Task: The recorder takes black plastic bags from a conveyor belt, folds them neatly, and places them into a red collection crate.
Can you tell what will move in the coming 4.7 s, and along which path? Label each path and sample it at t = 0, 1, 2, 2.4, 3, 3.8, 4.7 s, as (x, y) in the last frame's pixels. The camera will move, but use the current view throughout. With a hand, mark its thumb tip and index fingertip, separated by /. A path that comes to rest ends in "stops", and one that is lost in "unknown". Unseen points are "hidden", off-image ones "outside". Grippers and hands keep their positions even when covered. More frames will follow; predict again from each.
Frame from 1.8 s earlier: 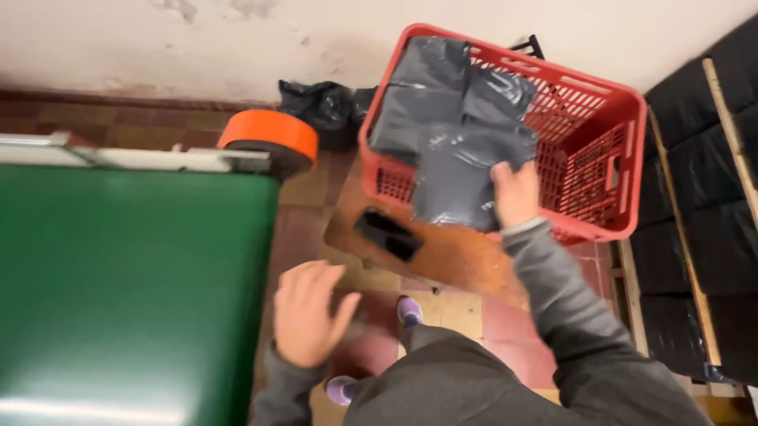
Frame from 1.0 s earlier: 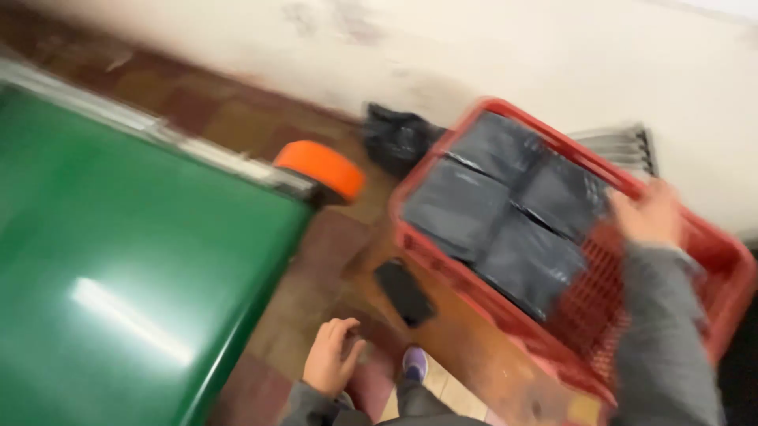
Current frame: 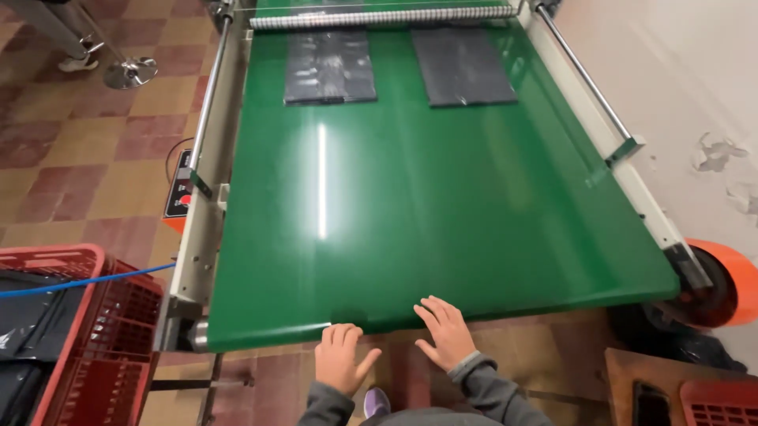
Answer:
black plastic bag: (329, 62) (329, 62) (359, 240) (377, 265) (375, 253) (382, 268) (407, 296)
left hand: (376, 350)/(360, 334) (363, 348)/(351, 301) (327, 376)/(322, 346) (315, 249)/(309, 244) (325, 212)/(306, 203) (291, 242)/(327, 245) (374, 286)/(372, 286)
right hand: (419, 342)/(418, 307) (402, 345)/(396, 298) (427, 343)/(416, 331) (435, 257)/(436, 245) (398, 213)/(402, 198) (442, 288)/(432, 281) (430, 307)/(420, 301)

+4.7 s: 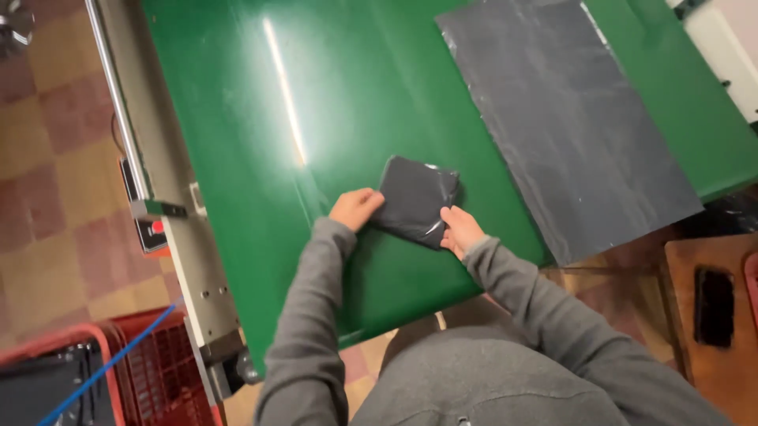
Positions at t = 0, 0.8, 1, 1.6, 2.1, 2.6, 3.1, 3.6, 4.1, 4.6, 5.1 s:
black plastic bag: (416, 201) (400, 187) (400, 187) (400, 187) (400, 187) (400, 187) (400, 187) (400, 187) (428, 172) (429, 156) outside
black plastic bag: (563, 118) (555, 84) (555, 89) (492, 109) (506, 96) (537, 93) (569, 109) (578, 114) (427, 157) (430, 145) outside
left hand: (380, 197)/(379, 197) (550, 231)/(557, 219) (552, 218)/(551, 209) (405, 105)/(390, 107) (400, 132)/(437, 120) (497, 177)/(480, 145) (522, 113)/(529, 142) (554, 102)/(540, 105) (402, 147)/(383, 144) (408, 138)/(394, 130) (721, 230)/outside
right hand: (443, 206)/(432, 201) (659, 210)/(649, 167) (684, 184)/(672, 174) (489, 57)/(485, 33) (556, 75)/(547, 67) (577, 117)/(572, 113) (558, 176)/(546, 168) (591, 146)/(590, 146) (448, 170)/(455, 135) (437, 163)/(457, 102) (715, 245)/(734, 227)

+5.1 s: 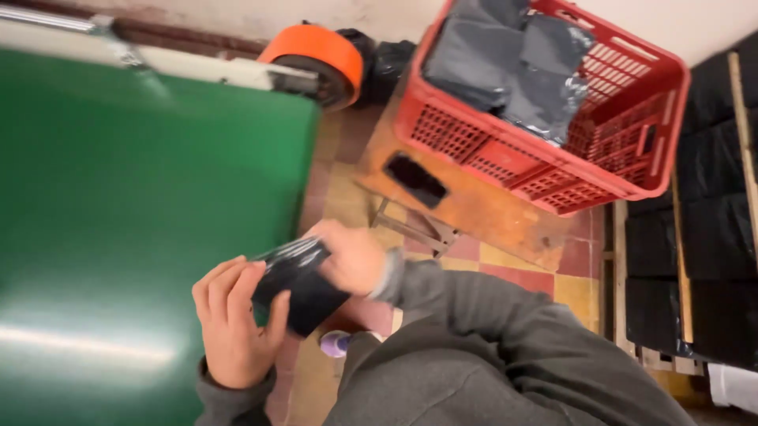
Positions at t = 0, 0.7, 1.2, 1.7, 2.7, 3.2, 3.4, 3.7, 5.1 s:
black plastic bag: (296, 291) (532, 66) hidden hidden hidden hidden hidden hidden hidden
black plastic bag: (298, 284) (539, 56) outside hidden hidden hidden hidden hidden hidden
left hand: (277, 292)/(261, 266) (394, 243)/(390, 227) (353, 273)/(346, 279) (262, 424)/outside outside outside outside outside outside
right hand: (316, 260)/(306, 241) (562, 53)/(573, 48) (455, 94)/(438, 46) (262, 401)/(213, 403) outside outside outside outside (183, 424)/outside

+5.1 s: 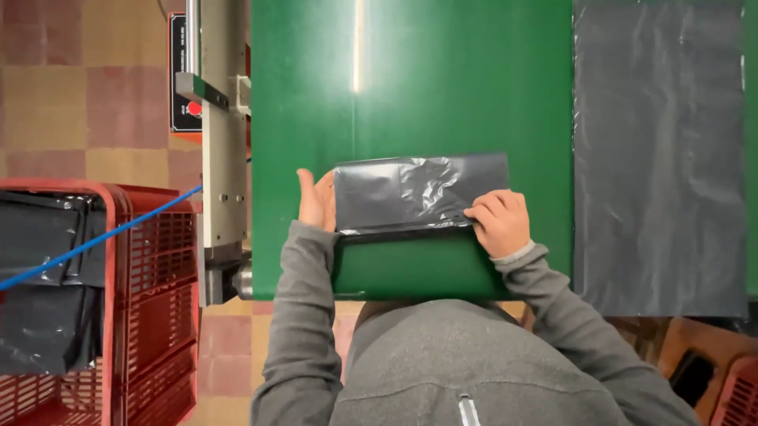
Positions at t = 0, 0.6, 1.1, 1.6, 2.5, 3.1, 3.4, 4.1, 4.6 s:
black plastic bag: (420, 194) (431, 214) (491, 242) (332, 222) stops
black plastic bag: (660, 154) (660, 154) (660, 154) (660, 154) (510, 151) (514, 104) (532, 146) (557, 185) (591, 173)
left hand: (299, 170)/(349, 165) (396, 270)/(398, 264) (470, 219)/(463, 209) (518, 345)/(530, 326) (436, 96)/(427, 91) (428, 119)/(458, 118) (392, 134)/(432, 129) (485, 239)/(488, 235) (551, 150)/(534, 154)
right hand: (473, 217)/(468, 212) (417, 273)/(403, 248) (520, 257)/(511, 245) (564, 316)/(553, 285) (571, 84)/(578, 66) (558, 78)/(559, 63) (581, 185)/(581, 175) (531, 248)/(522, 210) (592, 206)/(579, 201)

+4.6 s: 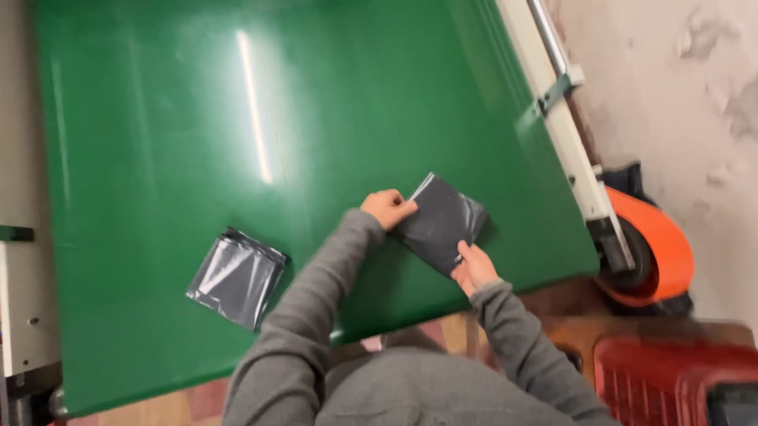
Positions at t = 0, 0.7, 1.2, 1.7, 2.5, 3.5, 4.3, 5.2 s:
black plastic bag: (238, 278) (238, 278) (275, 246) (248, 272) outside hidden hidden hidden
black plastic bag: (441, 221) (364, 235) (274, 237) (258, 274) outside hidden hidden hidden
black plastic bag: hidden hidden hidden hidden hidden (304, 77) (304, 77) (144, 272)
left hand: (415, 205)/(406, 209) (322, 231)/(305, 225) (242, 218)/(229, 212) (251, 244)/(240, 232) outside outside/(503, 409) (257, 389)/(229, 342) (228, 374)/(213, 351)
right hand: (461, 246)/(451, 243) (380, 241)/(391, 220) (293, 246)/(306, 226) (265, 276)/(288, 223) outside outside (286, 393)/(278, 342) (253, 347)/(233, 330)

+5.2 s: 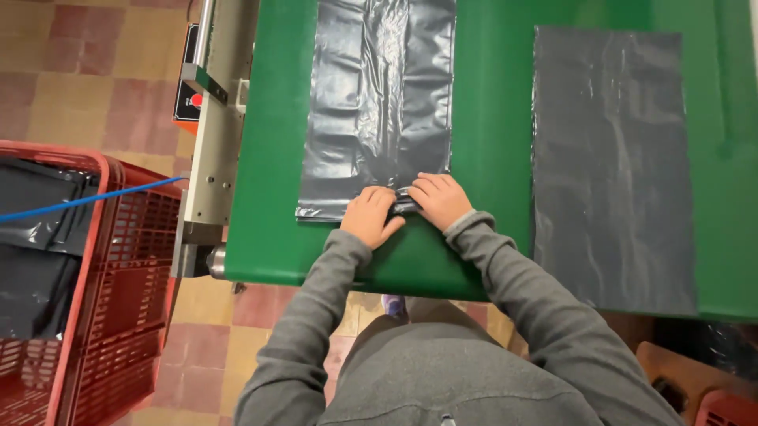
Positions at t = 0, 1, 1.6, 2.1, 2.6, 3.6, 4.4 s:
black plastic bag: (379, 104) (414, 195) (421, 194) (422, 227) (429, 236) (432, 242) (428, 227)
left hand: (400, 221)/(394, 198) (360, 143)/(349, 136) (424, 205)/(419, 184) (332, 178)/(368, 188) (391, 225)/(370, 188) (388, 285)/(390, 276) (484, 281)/(489, 245)
right hand: (419, 207)/(412, 185) (469, 161)/(480, 154) (469, 157)/(476, 140) (474, 263)/(467, 255) (458, 278)/(459, 265) (398, 298)/(398, 268) (517, 303)/(532, 278)

